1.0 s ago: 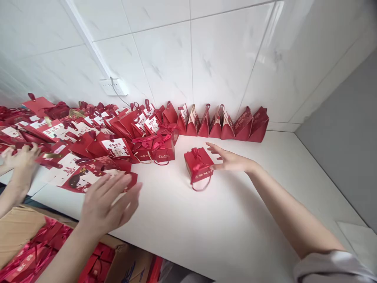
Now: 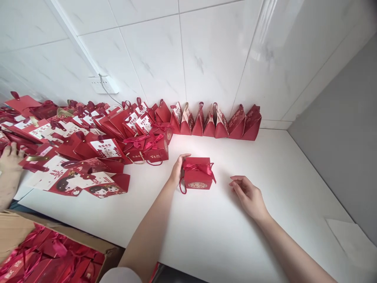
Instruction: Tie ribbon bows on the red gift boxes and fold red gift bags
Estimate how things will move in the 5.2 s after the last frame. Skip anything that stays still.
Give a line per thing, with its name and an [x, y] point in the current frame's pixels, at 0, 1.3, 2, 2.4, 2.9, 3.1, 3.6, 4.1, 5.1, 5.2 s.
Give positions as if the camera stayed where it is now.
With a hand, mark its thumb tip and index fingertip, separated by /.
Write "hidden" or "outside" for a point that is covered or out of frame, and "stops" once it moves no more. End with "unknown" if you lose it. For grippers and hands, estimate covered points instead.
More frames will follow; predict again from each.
red gift box with ribbon bow: [197, 173] [197, 173] [199, 185] [205, 199] [207, 201] [208, 202] [211, 204] [210, 203] [211, 184] [207, 183]
left hand: [180, 156]/[191, 156] [180, 156]/[192, 160] [190, 167]/[194, 159] [198, 184]/[197, 177] [198, 200]/[193, 201] [195, 201]/[195, 205] [200, 179]/[199, 183] [200, 178]/[198, 182] [156, 163]/[157, 167] [147, 166]/[149, 170]
right hand: [235, 183]/[232, 180] [235, 184]/[232, 181] [234, 184]/[231, 183] [234, 186]/[230, 185] [225, 209]/[223, 199] [226, 204]/[225, 206] [226, 194]/[224, 195] [228, 191]/[226, 189] [266, 182]/[261, 180] [278, 180]/[275, 178]

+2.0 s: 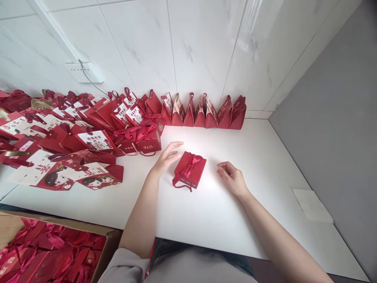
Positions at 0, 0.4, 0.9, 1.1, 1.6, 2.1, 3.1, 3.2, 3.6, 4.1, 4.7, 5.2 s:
red gift box with ribbon bow: [190, 170] [196, 182] [197, 182] [198, 183] [200, 185] [200, 185] [200, 169] [197, 168] [197, 170] [197, 170] [197, 177] [201, 180]
left hand: [181, 155]/[185, 148] [189, 169]/[188, 163] [189, 182]/[185, 183] [187, 183]/[186, 186] [190, 164]/[190, 168] [191, 164]/[189, 168] [148, 153]/[149, 157] [140, 156]/[141, 160] [158, 158]/[158, 154] [187, 171]/[179, 178] [185, 168]/[179, 177] [183, 170]/[183, 178]
right hand: [221, 168]/[218, 167] [220, 169]/[218, 169] [212, 187]/[211, 179] [213, 183]/[212, 185] [213, 174]/[211, 176] [215, 172]/[213, 171] [245, 163]/[242, 161] [255, 160]/[253, 159] [240, 163]/[235, 168] [210, 169]/[214, 166] [217, 170]/[222, 177] [218, 165]/[215, 172]

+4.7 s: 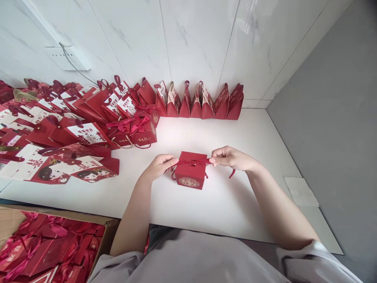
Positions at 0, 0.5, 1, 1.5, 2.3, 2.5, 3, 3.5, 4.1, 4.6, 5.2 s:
red gift box with ribbon bow: [191, 169] [194, 171] [193, 162] [191, 161] [191, 158] stops
left hand: [179, 160]/[173, 169] [176, 163]/[177, 170] [187, 150]/[186, 157] [190, 147]/[190, 153] [191, 148]/[194, 152] [191, 148]/[193, 154] [191, 149]/[189, 144] [191, 149]/[195, 153] [191, 149]/[193, 152] stops
right hand: [210, 161]/[215, 168] [211, 157]/[208, 164] [206, 145]/[204, 155] [200, 146]/[199, 153] [199, 150]/[195, 152] [198, 150]/[198, 149] [197, 150]/[198, 151] [198, 150]/[197, 147] [203, 154]/[196, 151] [208, 159]/[207, 155] [195, 153]/[192, 153]

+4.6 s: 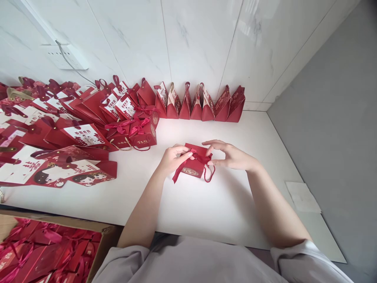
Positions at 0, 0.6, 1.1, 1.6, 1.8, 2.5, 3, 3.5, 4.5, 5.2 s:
right hand: [210, 164]/[209, 159] [196, 158]/[193, 157] [195, 156]/[191, 155] [195, 158]/[197, 158] [196, 157]/[195, 157] [194, 157]/[193, 155] [197, 152]/[196, 153] [192, 158]/[195, 156] [195, 159]/[191, 161] [199, 157]/[191, 160]

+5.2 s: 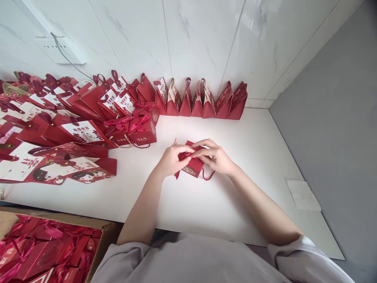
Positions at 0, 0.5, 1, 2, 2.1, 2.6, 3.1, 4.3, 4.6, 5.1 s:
left hand: [191, 157]/[196, 155] [189, 154]/[195, 156] [188, 154]/[193, 157] [188, 155]/[183, 157] [188, 155]/[184, 158] [186, 154]/[187, 157] [181, 160]/[182, 165] [186, 148]/[181, 148] [176, 146]/[174, 157] [184, 146]/[184, 146]
right hand: [200, 155]/[191, 158] [199, 155]/[194, 158] [197, 153]/[196, 154] [196, 156]/[195, 156] [196, 157]/[195, 157] [197, 156]/[198, 159] [204, 153]/[206, 156] stops

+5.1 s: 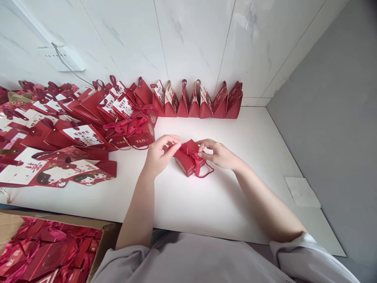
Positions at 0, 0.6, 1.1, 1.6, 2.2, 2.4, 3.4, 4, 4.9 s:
left hand: [179, 146]/[180, 147] [182, 179]/[180, 189] [186, 162]/[187, 159] [188, 150]/[182, 158] [194, 157]/[183, 161] stops
right hand: [200, 154]/[201, 156] [202, 143]/[201, 148] [198, 152]/[201, 154] [198, 149]/[200, 156] [200, 149]/[200, 155] [200, 154]/[201, 156] [199, 161]/[200, 157] [200, 161]/[201, 157] [196, 157]/[198, 158]

